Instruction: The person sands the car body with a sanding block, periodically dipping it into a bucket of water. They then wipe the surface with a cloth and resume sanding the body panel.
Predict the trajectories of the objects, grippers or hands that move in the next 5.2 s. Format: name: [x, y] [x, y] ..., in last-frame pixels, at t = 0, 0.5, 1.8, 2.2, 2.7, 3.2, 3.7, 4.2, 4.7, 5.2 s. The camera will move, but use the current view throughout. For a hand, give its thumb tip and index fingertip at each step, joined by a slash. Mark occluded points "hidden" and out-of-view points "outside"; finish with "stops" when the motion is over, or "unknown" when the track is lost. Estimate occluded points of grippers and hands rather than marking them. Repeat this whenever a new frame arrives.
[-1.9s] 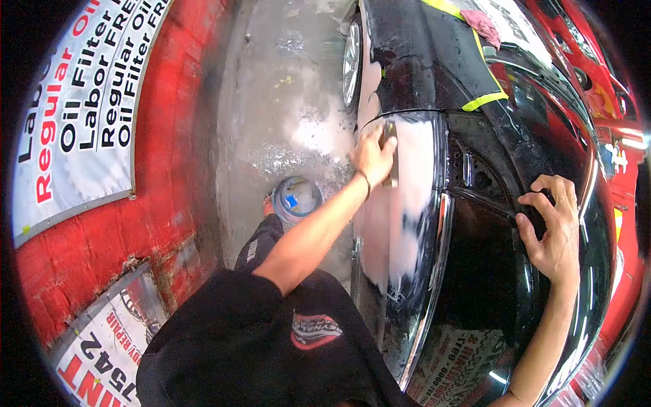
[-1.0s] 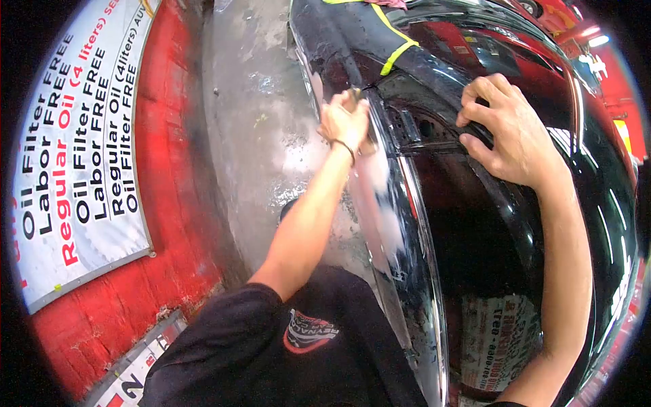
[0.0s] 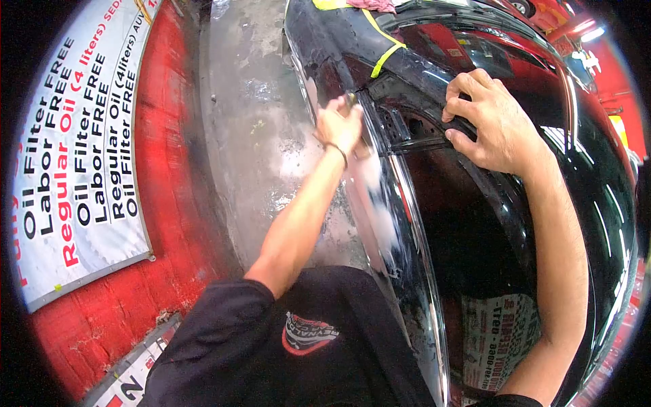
dark sanding block with sandpaper: [355, 117] [376, 178] [372, 242] [359, 209] [355, 172] [377, 214] [377, 222] [368, 194] [348, 161] [311, 164]
left hand: [361, 112]/[346, 104] [388, 185]/[373, 168] [379, 248]/[368, 228] [369, 219]/[356, 199] [364, 183]/[353, 165] [381, 225]/[371, 205] [384, 228]/[375, 206] [377, 207]/[368, 186] [356, 172]/[343, 157] [309, 154]/[302, 145]
right hand: [459, 133]/[458, 120] [454, 132]/[452, 115] [446, 132]/[443, 115] [449, 132]/[444, 114] [446, 135]/[445, 116] [444, 143]/[439, 126] [447, 145]/[445, 128] [443, 145]/[440, 126] [443, 141]/[439, 121] [435, 133]/[432, 119]

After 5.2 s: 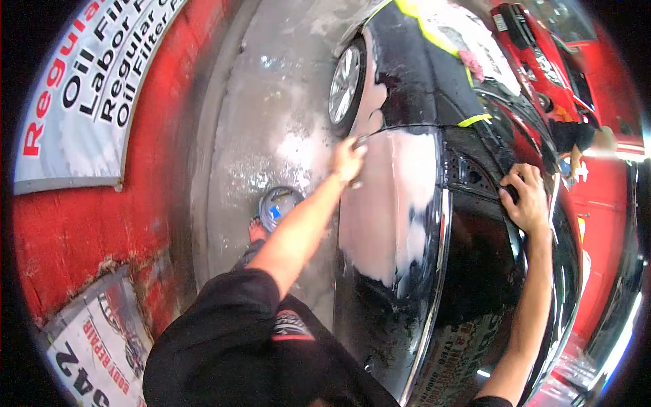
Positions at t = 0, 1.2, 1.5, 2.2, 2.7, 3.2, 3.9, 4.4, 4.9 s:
dark sanding block with sandpaper: [357, 161] [163, 242] [210, 152] [323, 148] [279, 219] [274, 209] [287, 220] [264, 207] [269, 189]
left hand: [362, 150]/[354, 138] [167, 236]/[166, 221] [210, 167]/[222, 139] [328, 123]/[346, 129] [307, 99]/[311, 103] [296, 134]/[301, 142] [279, 182]/[286, 183] [269, 167]/[274, 163] [281, 162]/[281, 159]
right hand: [505, 193]/[509, 183] [283, 307]/[288, 307] [271, 242]/[269, 235] [337, 164]/[322, 131] [294, 226]/[286, 220] [273, 219]/[276, 213] [285, 224]/[287, 224] [263, 208]/[265, 210] [270, 187]/[270, 196]

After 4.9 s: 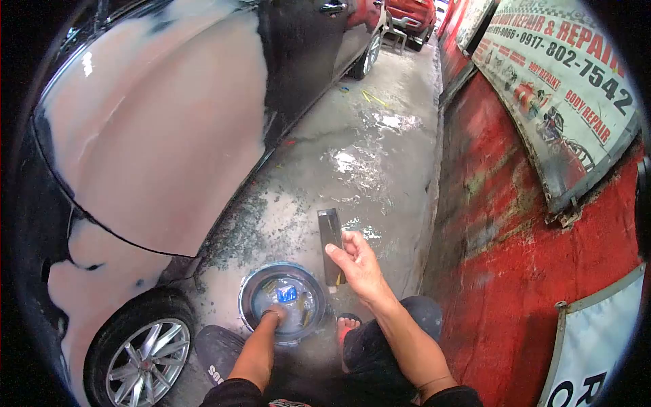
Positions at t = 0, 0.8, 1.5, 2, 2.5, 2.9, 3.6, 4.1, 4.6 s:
dark sanding block with sandpaper: [332, 247] [306, 231] [175, 157] [261, 33] [289, 38] [279, 22] [249, 23] [266, 21] [273, 51]
left hand: [285, 313]/[284, 318] [229, 126]/[229, 120] [136, 88]/[146, 64] [125, 73]/[144, 42] [129, 72]/[149, 42] [130, 74]/[147, 40] [128, 75]/[147, 39] [128, 74]/[145, 40] [131, 75]/[137, 44]
right hand: [329, 246]/[333, 236] [301, 228]/[305, 223] [172, 178]/[179, 151] [244, 47]/[257, 34] [271, 46]/[282, 41] [263, 34]/[276, 24] [253, 12]/[273, 20] [262, 8]/[280, 16] [263, 51]/[277, 47]

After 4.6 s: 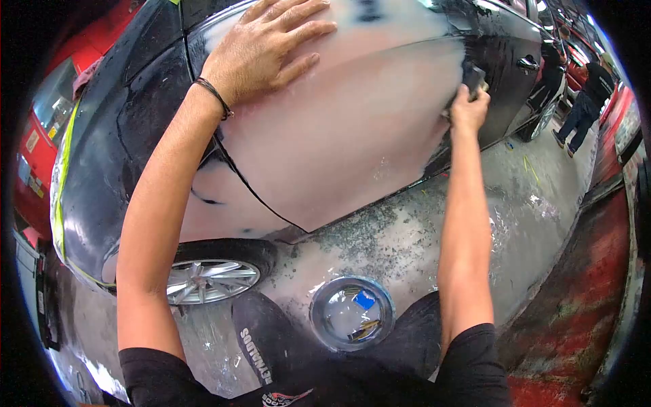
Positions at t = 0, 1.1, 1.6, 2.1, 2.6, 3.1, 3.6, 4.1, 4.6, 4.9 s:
dark sanding block with sandpaper: [465, 90] [456, 130] [449, 140] [432, 156] [430, 239] [439, 241] [444, 237] [438, 234] [438, 239] [452, 233]
left hand: [315, 56]/[328, 24] [320, 57]/[332, 25] [319, 57]/[330, 23] [320, 59]/[334, 23] [338, 387]/[362, 377] [373, 346]/[393, 339] [379, 403]/[404, 402] [356, 319]/[365, 312] [365, 339]/[372, 334] [336, 367]/[343, 357]
right hand: [456, 85]/[470, 87] [448, 125]/[456, 129] [444, 136]/[449, 138] [423, 152]/[428, 153] [429, 239]/[436, 231] [439, 238]/[445, 232] [443, 238]/[451, 230] [436, 235]/[444, 228] [438, 235]/[446, 228] [449, 236]/[456, 228]

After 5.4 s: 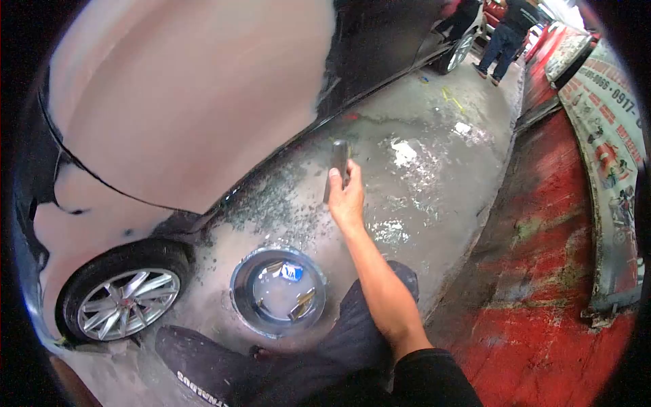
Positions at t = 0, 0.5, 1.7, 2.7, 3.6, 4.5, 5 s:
dark sanding block with sandpaper: [337, 172] [341, 179] [334, 13] [342, 21] [270, 8] [268, 63] [299, 41]
left hand: [91, 308]/[99, 303] [291, 295]/[293, 300] unknown
right hand: [335, 171]/[345, 161] [342, 174]/[348, 168] [312, 18]/[333, 11] [327, 27]/[343, 21] [264, 28]/[285, 1] [263, 63]/[290, 47] [292, 40]/[317, 36]

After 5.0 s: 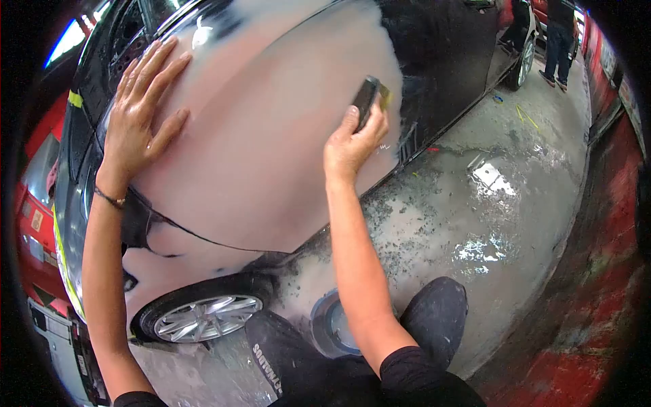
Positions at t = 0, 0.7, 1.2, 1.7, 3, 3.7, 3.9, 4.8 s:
dark sanding block with sandpaper: [367, 105] [405, 133] [405, 144] [402, 160] [319, 178] [386, 136] [384, 137] [400, 31]
right hand: [360, 106]/[384, 97] [403, 129]/[412, 130] [394, 144]/[406, 146] [395, 156]/[409, 158] [321, 177]/[348, 168] [377, 136]/[394, 131] [372, 135]/[389, 132] [383, 44]/[401, 27]

